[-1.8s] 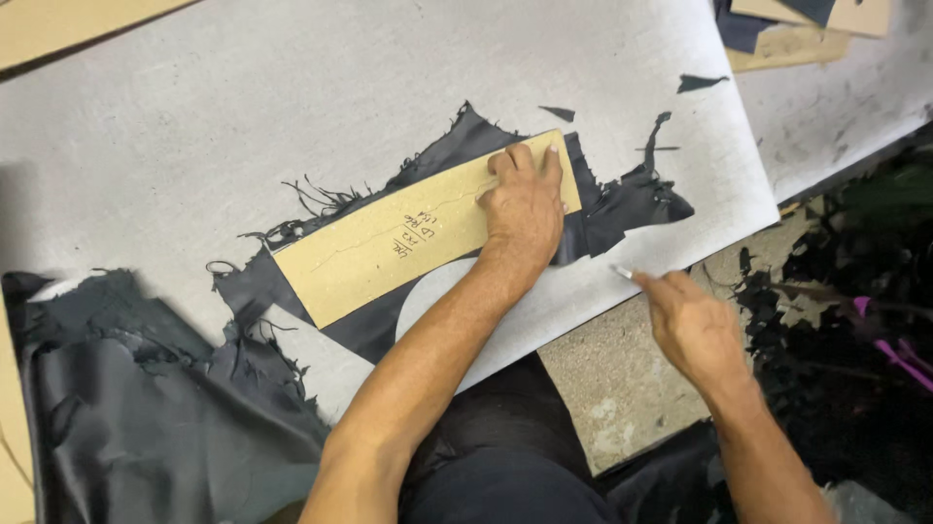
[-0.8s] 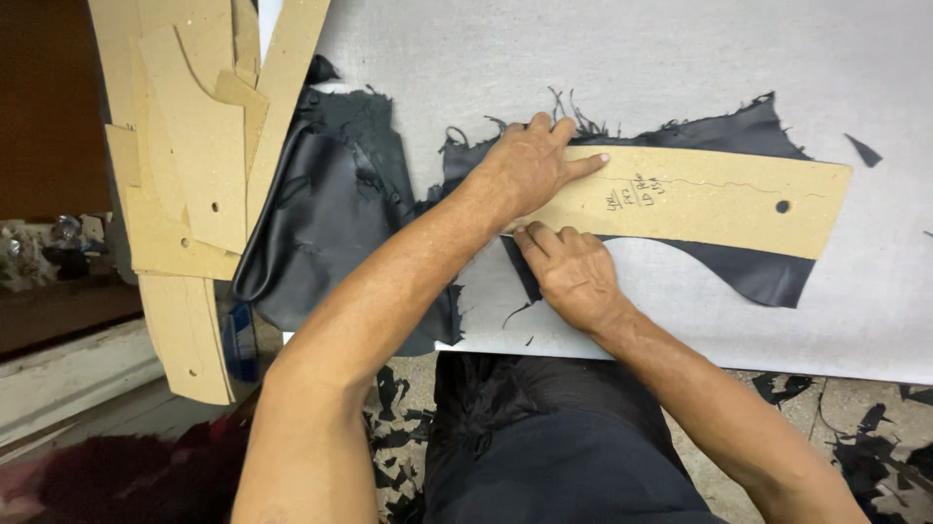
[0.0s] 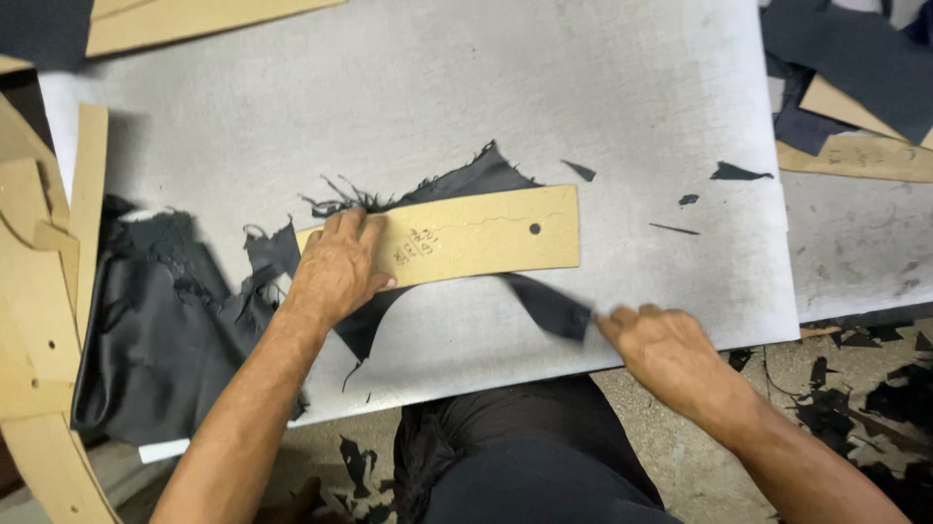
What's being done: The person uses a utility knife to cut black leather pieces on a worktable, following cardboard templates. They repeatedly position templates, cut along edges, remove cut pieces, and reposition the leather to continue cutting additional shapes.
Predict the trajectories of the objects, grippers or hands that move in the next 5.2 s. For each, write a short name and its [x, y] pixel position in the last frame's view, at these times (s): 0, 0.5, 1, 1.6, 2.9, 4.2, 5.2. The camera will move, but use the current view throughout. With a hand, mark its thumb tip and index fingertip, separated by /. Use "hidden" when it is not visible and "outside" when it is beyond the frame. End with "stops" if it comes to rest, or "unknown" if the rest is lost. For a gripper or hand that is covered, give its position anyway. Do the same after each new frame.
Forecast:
metal utility knife: [595, 317] [626, 274] [630, 284] hidden [549, 387] [725, 310] [547, 236]
curved cardboard template with handwriting: [445, 239] [465, 231] hidden hidden hidden hidden hidden
large black leather hide: [168, 327] [168, 327] [168, 327] [168, 327] [297, 237] [371, 256] [324, 302]
tapered black leather offcut: [554, 309] [683, 410] hidden hidden hidden hidden hidden
left hand: [387, 283]/[377, 217] [368, 185]/[382, 179] [534, 50]/[546, 5] [395, 476]/[393, 482] [552, 250]/[571, 239] [120, 411]/[119, 413] [324, 195]/[276, 180]
right hand: [634, 330]/[615, 324] [644, 266]/[646, 263] [641, 273]/[645, 272] [635, 230]/[639, 214] [535, 391]/[543, 395] [697, 322]/[718, 326] [526, 260]/[561, 259]

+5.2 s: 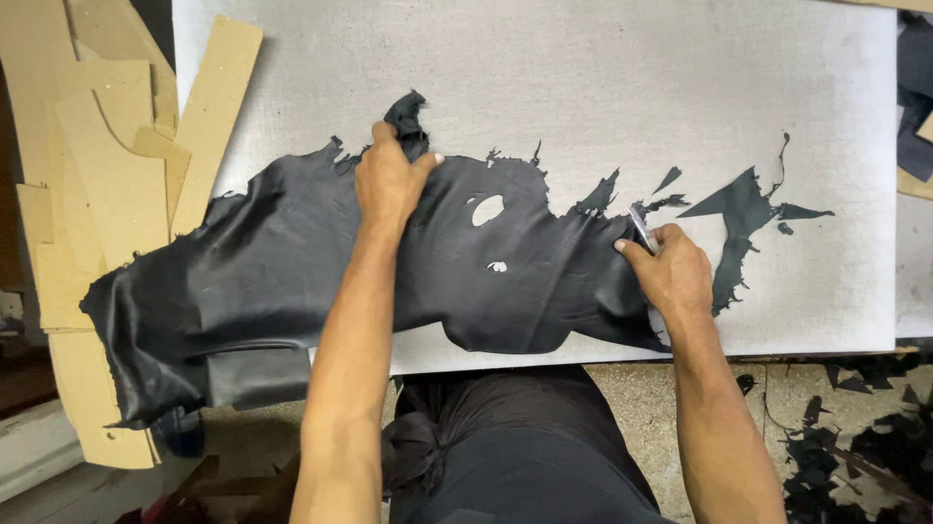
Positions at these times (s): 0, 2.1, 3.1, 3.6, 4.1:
metal utility knife: [643, 229] hidden [620, 312] [616, 310] [671, 264]
large black leather hide: [408, 262] [378, 231] [355, 232] stops
left hand: [436, 152]/[390, 129] [476, 308]/[464, 277] [508, 328]/[503, 296] [499, 321]/[486, 292] [570, 345]/[543, 303]
right hand: [620, 248]/[650, 253] [925, 233]/outside [610, 324]/[628, 284] [619, 325]/[619, 282] [674, 278]/[659, 239]

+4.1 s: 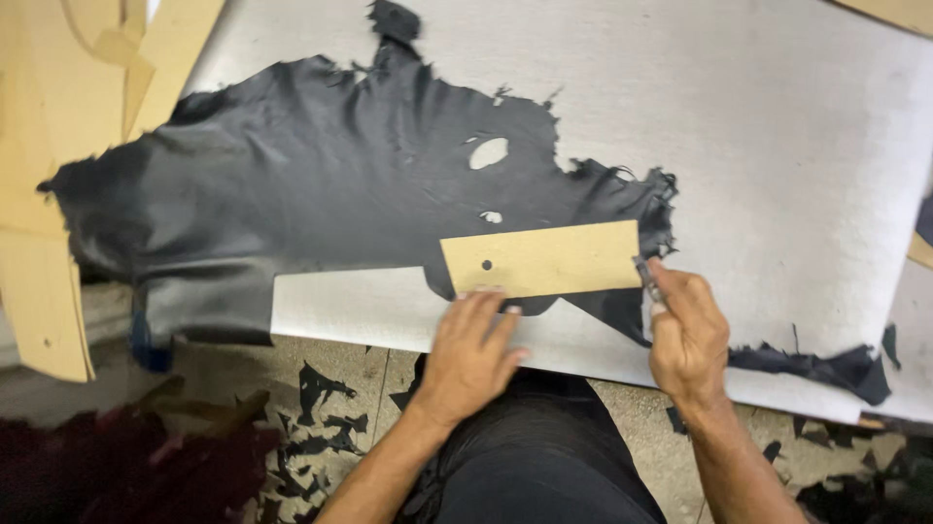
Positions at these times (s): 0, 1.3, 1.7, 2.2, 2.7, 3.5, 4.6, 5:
metal utility knife: [647, 281] [644, 246] [648, 328] [482, 294] [475, 300] [508, 304] [736, 264] outside
short rectangular cardboard template: [542, 259] [531, 263] [535, 263] [563, 263] [573, 263] [567, 264] [443, 158] [443, 158]
left hand: [527, 343]/[510, 296] [602, 295]/[622, 244] [598, 291]/[626, 243] [536, 241]/[555, 247] [538, 251]/[560, 254] [489, 268]/[548, 245] [563, 228]/[563, 220] [574, 222]/[576, 216]
right hand: [647, 296]/[641, 253] [654, 274]/[658, 249] [646, 334]/[653, 308] [482, 313]/[489, 288] [474, 320]/[477, 298] [544, 325]/[521, 299] [757, 262]/[767, 259] outside

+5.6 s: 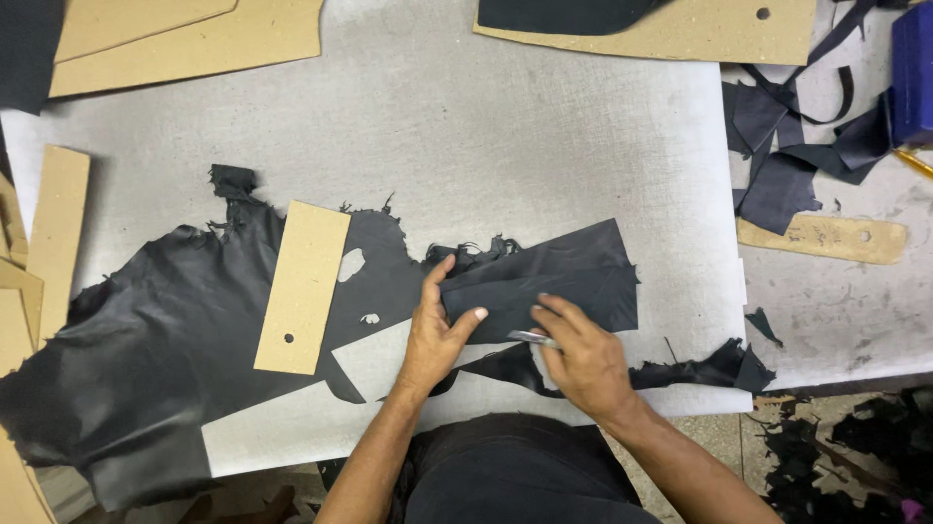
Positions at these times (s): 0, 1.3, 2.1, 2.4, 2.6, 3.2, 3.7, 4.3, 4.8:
metal utility knife: [532, 338] outside [777, 377] [670, 367] [544, 412] [373, 452] [429, 484] [493, 290] [504, 265]
large black leather hide: [197, 335] [197, 335] [197, 335] [197, 335] [197, 335] [197, 335] [197, 335] [206, 345] [345, 323]
short rectangular cardboard template: [302, 288] [302, 288] [435, 344] [503, 445] [367, 485] outside hidden hidden hidden
rectangular black leather piece: [532, 259] outside outside outside outside outside outside outside hidden
rectangular black leather piece: [539, 306] outside outside outside outside outside outside outside hidden
long ragged black leather strip: [685, 373] [685, 373] [677, 374] [677, 378] [526, 428] hidden hidden hidden hidden
left hand: [480, 312]/[452, 259] [345, 37]/outside [439, 396]/[401, 364] [473, 478]/[461, 429] outside/[339, 501] outside outside [229, 482]/[209, 468] [239, 407]/[210, 378]
right hand: [538, 339]/[536, 309] [718, 15]/outside [749, 363]/[777, 357] [672, 370]/[680, 357] [552, 421]/[546, 408] [370, 461]/[357, 453] [438, 486]/[429, 470] [475, 305]/[494, 279] [559, 253]/[593, 260]

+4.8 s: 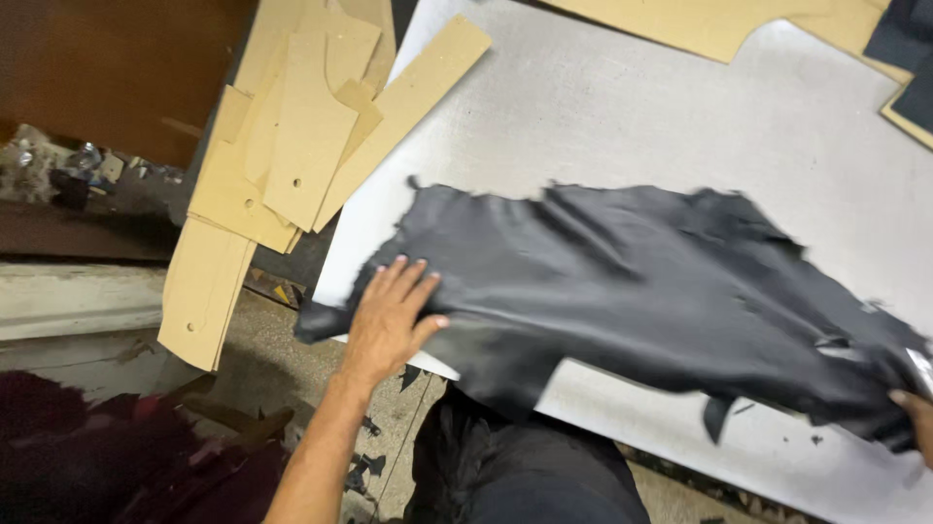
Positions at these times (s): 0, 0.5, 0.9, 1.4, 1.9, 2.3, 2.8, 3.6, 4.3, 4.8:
metal utility knife: [800, 321] [822, 304] [779, 323] [731, 344] [687, 363] [660, 402] [743, 376] outside [820, 358] hidden
large black leather hide: [612, 291] [642, 320] [688, 425] [731, 251] [724, 234] [696, 251] [713, 248] [696, 267] [700, 250] [710, 255]
left hand: [441, 313]/[425, 271] [457, 244]/[433, 226] [539, 373]/[528, 371] [547, 221]/[521, 210] [499, 298]/[489, 279] [474, 325]/[466, 317] [635, 305]/[609, 244] [721, 323]/[709, 257] [550, 271]/[533, 214] [516, 268]/[493, 219]
right hand: [839, 339]/[868, 364] [791, 309]/[836, 302] [835, 474]/[851, 488] outside [679, 363]/[688, 373] [649, 406]/[656, 418] [736, 368]/[740, 365] outside [820, 353]/[827, 344] unknown

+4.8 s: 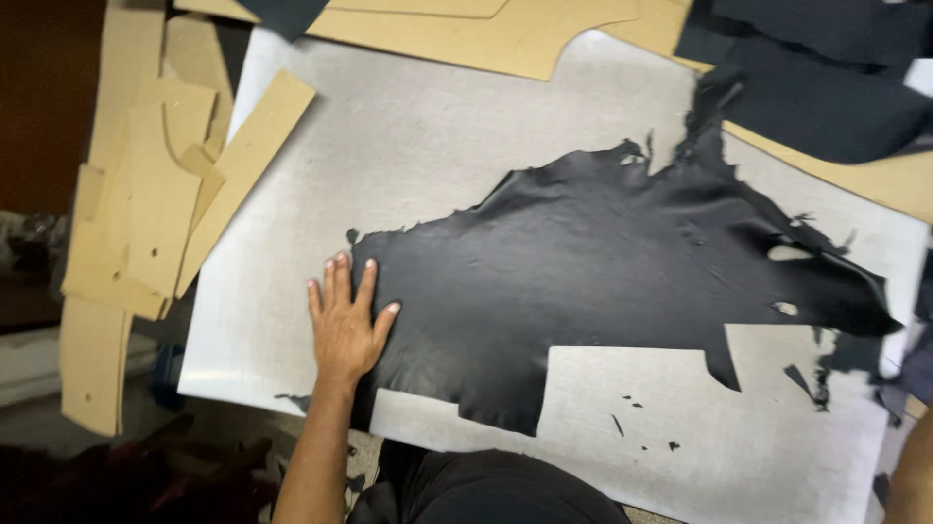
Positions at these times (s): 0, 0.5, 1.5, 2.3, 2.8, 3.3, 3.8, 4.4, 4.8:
metal utility knife: hidden hidden [720, 373] [698, 462] [663, 355] [712, 331] [732, 319] [724, 304] [717, 311]
plain curved cardboard template: [845, 175] [875, 172] [587, 295] [526, 387] [504, 315] [543, 349] [557, 350] [552, 297] [553, 278]
left hand: [398, 302]/[369, 257] [397, 302]/[370, 259] [416, 346]/[419, 318] [378, 377]/[381, 348] [360, 323]/[361, 304] [382, 383]/[391, 379] [399, 395]/[408, 389] [404, 306]/[407, 291] [394, 286]/[407, 262]

